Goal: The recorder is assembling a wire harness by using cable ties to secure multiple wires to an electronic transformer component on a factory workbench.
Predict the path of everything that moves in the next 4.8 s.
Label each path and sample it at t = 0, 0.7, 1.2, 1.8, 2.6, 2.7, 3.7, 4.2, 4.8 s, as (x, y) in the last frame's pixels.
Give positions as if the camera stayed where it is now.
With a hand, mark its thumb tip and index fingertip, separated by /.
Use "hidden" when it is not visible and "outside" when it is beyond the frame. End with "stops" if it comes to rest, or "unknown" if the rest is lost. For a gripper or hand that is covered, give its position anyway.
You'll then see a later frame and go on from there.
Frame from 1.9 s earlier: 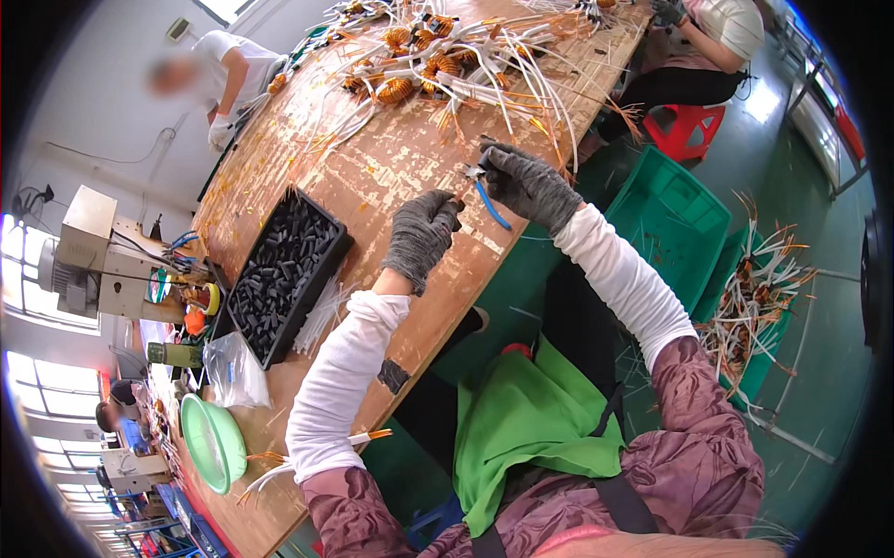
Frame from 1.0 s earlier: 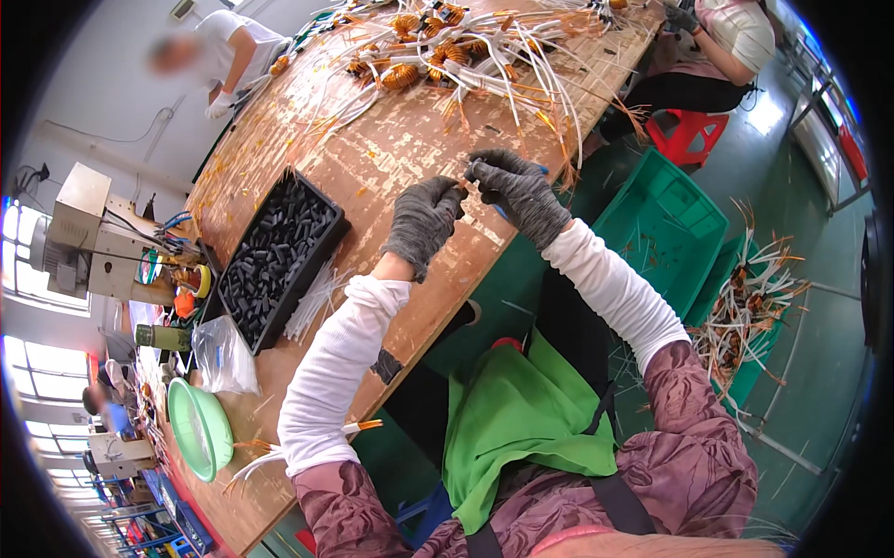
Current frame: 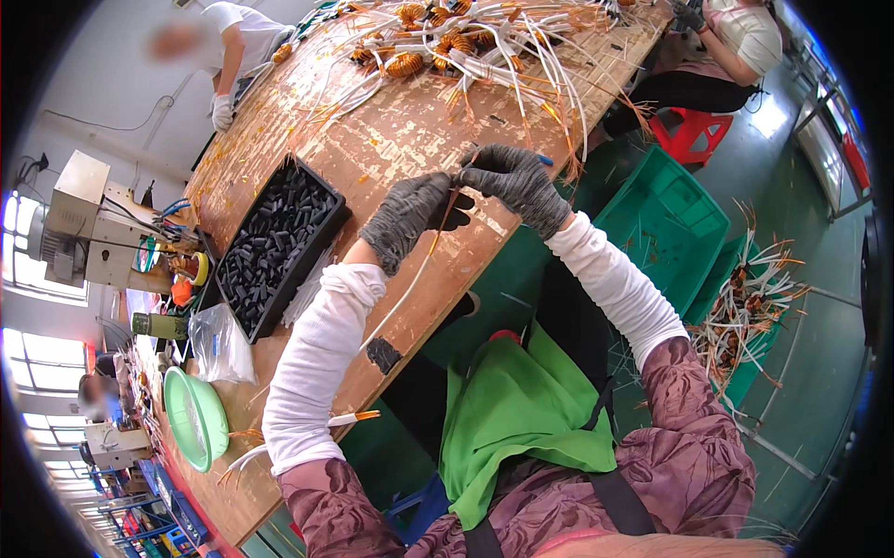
copper coil transformer with white wires: (328, 423) (323, 427) (322, 424) (297, 432) stops
small black wire sleeve: (457, 180) (435, 222) (405, 283) (384, 326) hidden hidden hidden (387, 324) (387, 324)
white cable tie: hidden hidden hidden hidden hidden hidden (311, 254) (253, 251) (280, 253)
left hand: (452, 178)/(463, 182) (434, 242)/(430, 213) (390, 313)/(397, 305) (310, 319)/(313, 313) (336, 284)/(334, 272) (335, 283)/(332, 282) (308, 280)/(304, 276) (270, 259)/(278, 260) (273, 255)/(292, 251)
right hand: (470, 174)/(469, 165) (445, 220)/(446, 218) (412, 277)/(412, 278) (395, 328)/(410, 331) (369, 332)/(352, 317) (377, 324)/(361, 308) (321, 293)/(317, 268) (305, 258)/(299, 262) (337, 263)/(328, 285)

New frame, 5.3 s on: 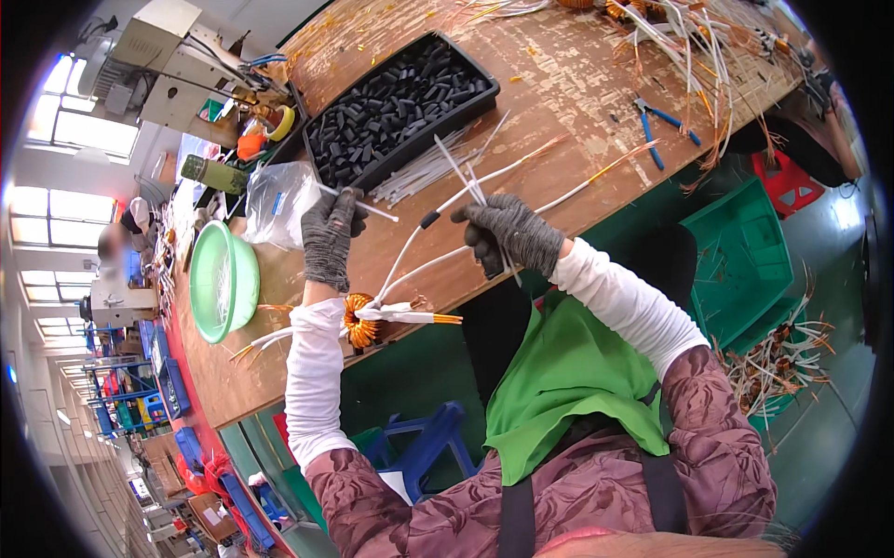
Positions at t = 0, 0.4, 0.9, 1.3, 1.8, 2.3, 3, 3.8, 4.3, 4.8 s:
copper coil transformer with white wires: (360, 319) (360, 319) (360, 319) (352, 321) (349, 319) (351, 319) (333, 304) (333, 304) (333, 304) (348, 314)
white cable tie: (358, 204) (374, 217) (386, 238) (386, 240) (390, 235) (400, 257) (434, 266) stops
white cable tie: hidden hidden hidden hidden hidden hidden (398, 178) (398, 192) (414, 221) (412, 215)
left hand: (355, 190)/(365, 195) (391, 216)/(404, 215) (393, 246)/(394, 231) (412, 244)/(410, 234) (426, 261)/(427, 241) (428, 253)/(428, 234) (395, 167)/(400, 167) (404, 192)/(413, 187) (415, 220)/(410, 209) (433, 229)/(433, 220)
right hand: (471, 207)/(460, 217) (438, 238)/(444, 246) (433, 238)/(432, 251) (433, 238)/(432, 250) (433, 253)/(430, 245) (440, 283)/(441, 286) (471, 201)/(477, 219) (452, 223)/(458, 234) (451, 227)/(448, 237) (450, 226)/(448, 237)

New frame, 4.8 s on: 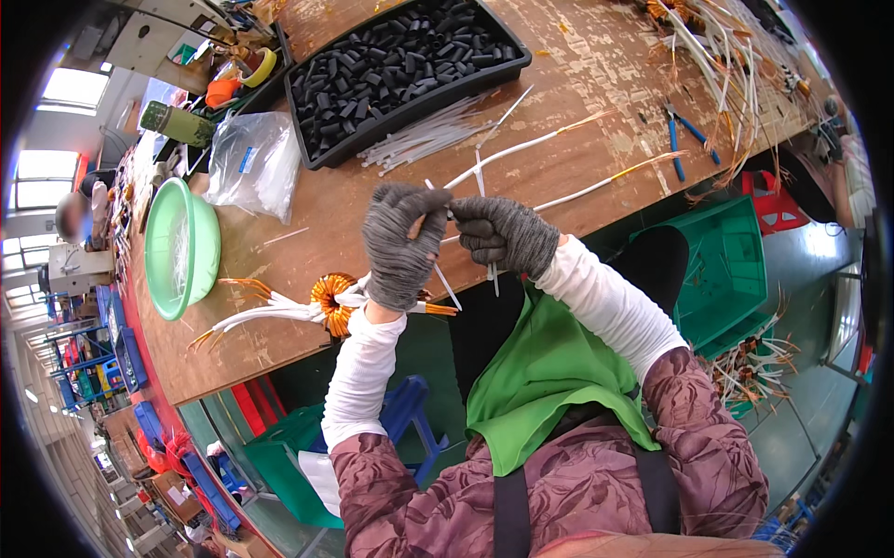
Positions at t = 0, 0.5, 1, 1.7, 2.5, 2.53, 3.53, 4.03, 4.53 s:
white cable tie: (436, 194) (456, 210) stops
white cable tie: hidden hidden hidden (565, 240) (460, 163) (460, 161) (470, 172) (494, 175) (498, 181)
white cable tie: hidden hidden hidden (602, 227) (568, 214) (567, 212) (553, 218) (551, 207) (544, 212)
left hand: (442, 207)/(446, 197) (456, 227)/(468, 209) (466, 209)/(469, 189) (558, 270)/(552, 256) (481, 173)/(486, 182) (480, 174)/(485, 183) (486, 188)/(479, 201) (508, 194)/(501, 203) (509, 196)/(508, 187)
right hand: (460, 204)/(456, 217) (466, 230)/(462, 228) (530, 219)/(508, 236) (580, 249)/(565, 243) (555, 208)/(544, 211) (554, 203)/(545, 208) (571, 222)/(572, 207) (570, 207)/(570, 193) (523, 226)/(516, 239)

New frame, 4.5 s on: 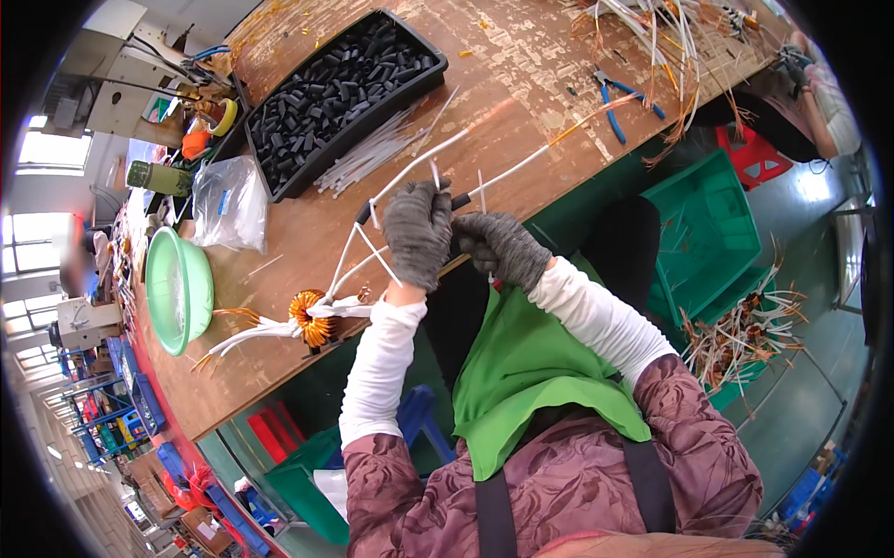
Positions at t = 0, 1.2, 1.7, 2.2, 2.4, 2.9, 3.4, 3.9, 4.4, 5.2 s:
small black wire sleeve: (460, 201) (456, 197) (459, 198) (473, 218) (476, 222) (482, 232) (484, 231) hidden hidden (493, 213)
white cable tie: (437, 181) (444, 221) (454, 229) (455, 222) (461, 249) (470, 236) (475, 259) (489, 279) stops
white cable tie: (483, 202) (492, 216) (491, 218) (492, 232) (493, 241) (495, 265) (489, 247) (483, 227) (484, 204) (479, 236)
left hand: (446, 193)/(446, 185) (439, 220)/(440, 209) (446, 222)/(448, 211) (465, 252)/(474, 237) (454, 240)/(465, 224) (468, 272)/(474, 253) (459, 249)/(460, 230) (499, 237)/(494, 225) (481, 183)/(482, 189) (475, 233)/(482, 215)
right hand: (466, 219)/(461, 233) (475, 231)/(460, 235) (475, 236)/(461, 239) (477, 255)/(465, 245) (469, 277)/(469, 274) (472, 275)/(472, 262) (479, 305)/(477, 293) (511, 255)/(501, 251) (550, 191)/(537, 205) (499, 226)/(486, 240)

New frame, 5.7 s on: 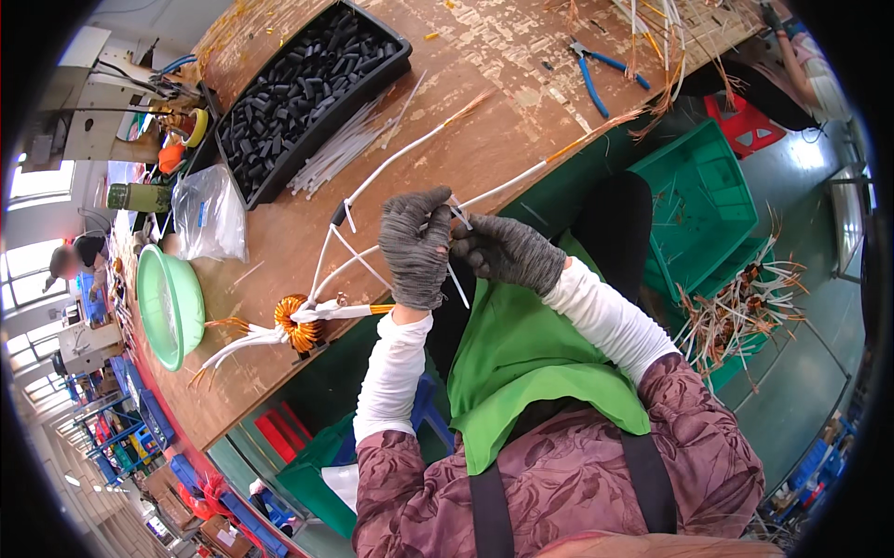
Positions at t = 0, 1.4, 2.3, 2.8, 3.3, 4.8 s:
blue-handled cutting pliers: (595, 68) (595, 69) (564, 93) (524, 107) (477, 151) (450, 176)
small black wire sleeve: (453, 212) (435, 187) (436, 180) (437, 179) (438, 180) (425, 196)
white cable tie: (458, 286) (458, 228) (387, 188) (374, 192) (374, 188) (358, 188)
white cable tie: (461, 216) (477, 203) (400, 155) (396, 156) (396, 157) (387, 159)
left hand: (445, 210)/(445, 196) (438, 235)/(433, 204) (429, 164)/(436, 168) (428, 161)/(437, 161) (424, 158)/(433, 158) (406, 160)/(422, 160)
right hand: (478, 217)/(459, 229) (565, 84)/(578, 60) (587, 120)/(572, 72) (525, 134)/(524, 100) (526, 141)/(489, 104) (491, 165)/(478, 148)

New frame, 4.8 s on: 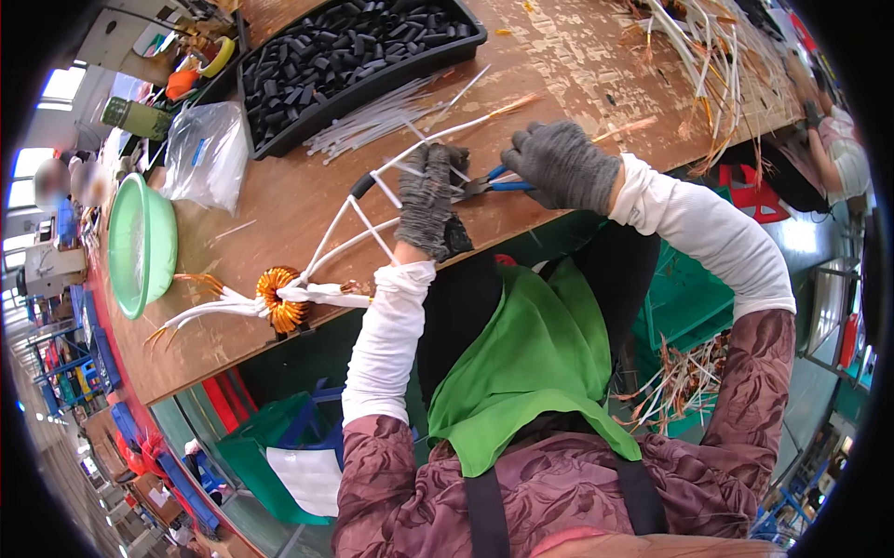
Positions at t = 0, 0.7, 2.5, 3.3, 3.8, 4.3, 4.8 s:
blue-handled cutting pliers: (492, 181) (487, 121) (470, 100) (627, 101) stops
copper coil transformer with white wires: (282, 299) (278, 297) (278, 297) (286, 299) (287, 300) (115, 472) (363, 234)
small black wire sleeve: (455, 194) (478, 195) (478, 195) (478, 195) hidden hidden hidden
left hand: (447, 151)/(462, 156) (371, 238)/(365, 178) (114, 198)/(118, 189) (333, 341)/(346, 338) (335, 319)/(358, 306) (139, 463)/(122, 402) (372, 229)/(351, 181)
right hand: (533, 182)/(526, 161) (535, 122)/(510, 89) (523, 101)/(499, 72) (338, 308)/(299, 257) (354, 302)/(313, 285) (280, 489)/(233, 469) (435, 453)/(436, 428)

